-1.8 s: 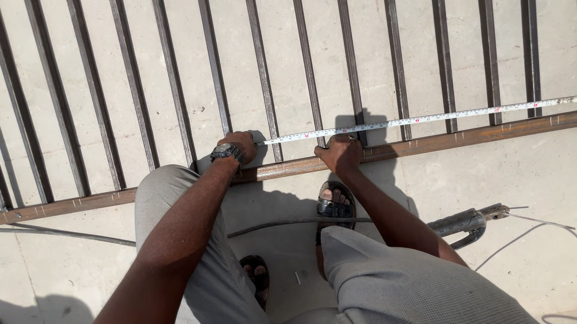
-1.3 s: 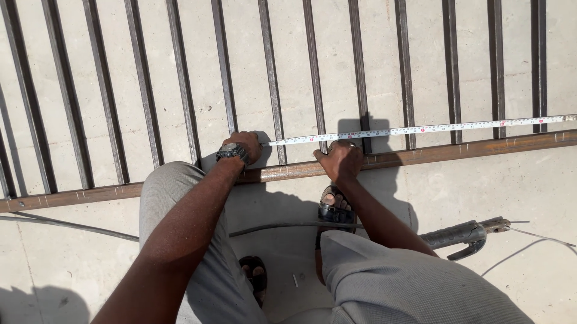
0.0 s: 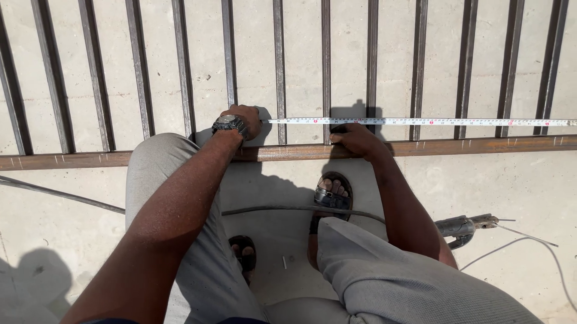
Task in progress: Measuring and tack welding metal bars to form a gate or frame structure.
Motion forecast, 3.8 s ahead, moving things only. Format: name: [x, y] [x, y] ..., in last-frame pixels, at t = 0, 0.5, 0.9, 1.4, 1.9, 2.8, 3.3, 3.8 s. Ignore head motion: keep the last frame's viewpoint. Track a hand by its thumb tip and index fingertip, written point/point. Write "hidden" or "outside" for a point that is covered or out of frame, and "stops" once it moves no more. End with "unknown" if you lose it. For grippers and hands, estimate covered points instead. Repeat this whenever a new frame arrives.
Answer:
tape measure: [410, 121] [415, 122] [416, 122] [410, 124] [348, 127] [328, 130] [353, 123] [380, 92]
dark square metal bar: [326, 67] [336, 76] [334, 76] [322, 79] [158, 58] [180, 124] outside outside
left hand: [258, 125]/[250, 123] [259, 126]/[251, 125] [258, 126]/[250, 124] [260, 127]/[250, 124] [251, 127]/[251, 125] [248, 133]/[246, 129] [287, 126]/[280, 124] [311, 124]/[305, 123]
right hand: [331, 138]/[336, 138] [328, 143]/[336, 142] [328, 144]/[333, 141] [331, 145]/[333, 138] [335, 142]/[338, 144] [339, 137]/[350, 138] [334, 145]/[358, 123] [320, 134]/[332, 114]

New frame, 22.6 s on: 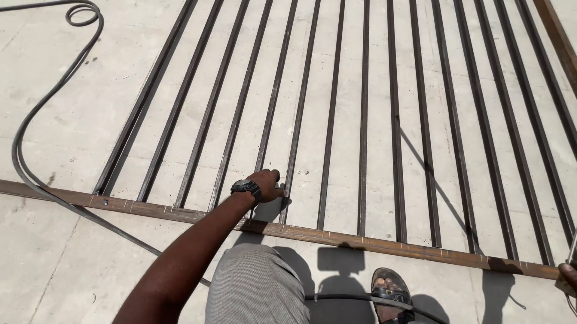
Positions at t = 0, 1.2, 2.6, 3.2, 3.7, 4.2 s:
tape measure: hidden [487, 199] [466, 229] [461, 227] [434, 226] [444, 237]
dark square metal bar: [511, 124] [511, 124] [511, 124] [511, 124] outside outside
dark square metal bar: [538, 126] [538, 126] outside outside outside outside
left hand: [285, 194]/[275, 182] [369, 222]/[363, 211] [366, 213]/[357, 209] [362, 209]/[354, 206] [331, 203]/[321, 198] [364, 216]/[352, 212]

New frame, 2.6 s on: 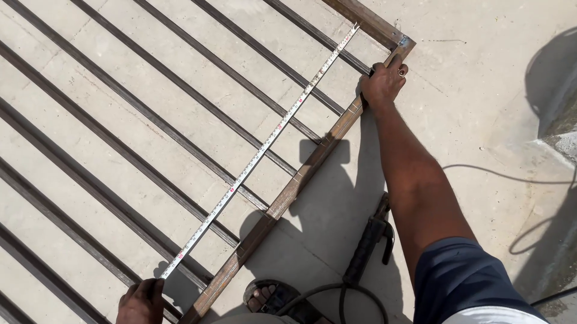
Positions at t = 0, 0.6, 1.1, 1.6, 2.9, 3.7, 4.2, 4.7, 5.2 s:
tape measure: [260, 155] [259, 153] [251, 166] [254, 182] [260, 168] [242, 189] [238, 198] stops
dark square metal bar: [230, 70] [230, 70] [230, 70] [230, 70] [230, 70] [230, 70] [245, 80] [252, 86] [252, 85]
dark square metal bar: [270, 56] [270, 56] [268, 53] [269, 54] [277, 56] [282, 60] [287, 67] stops
left hand: [159, 282]/[154, 282] [156, 278]/[152, 278] [136, 298]/[129, 300] [161, 285]/[154, 288] [173, 268]/[167, 272] [144, 301]/[138, 304] [148, 306]/[141, 310] stops
right hand: [364, 79]/[373, 72] [367, 78]/[372, 74] [342, 96]/[357, 89] [332, 115]/[343, 108] [338, 109]/[346, 103] [331, 114]/[346, 100] [309, 139]/[315, 129] stops

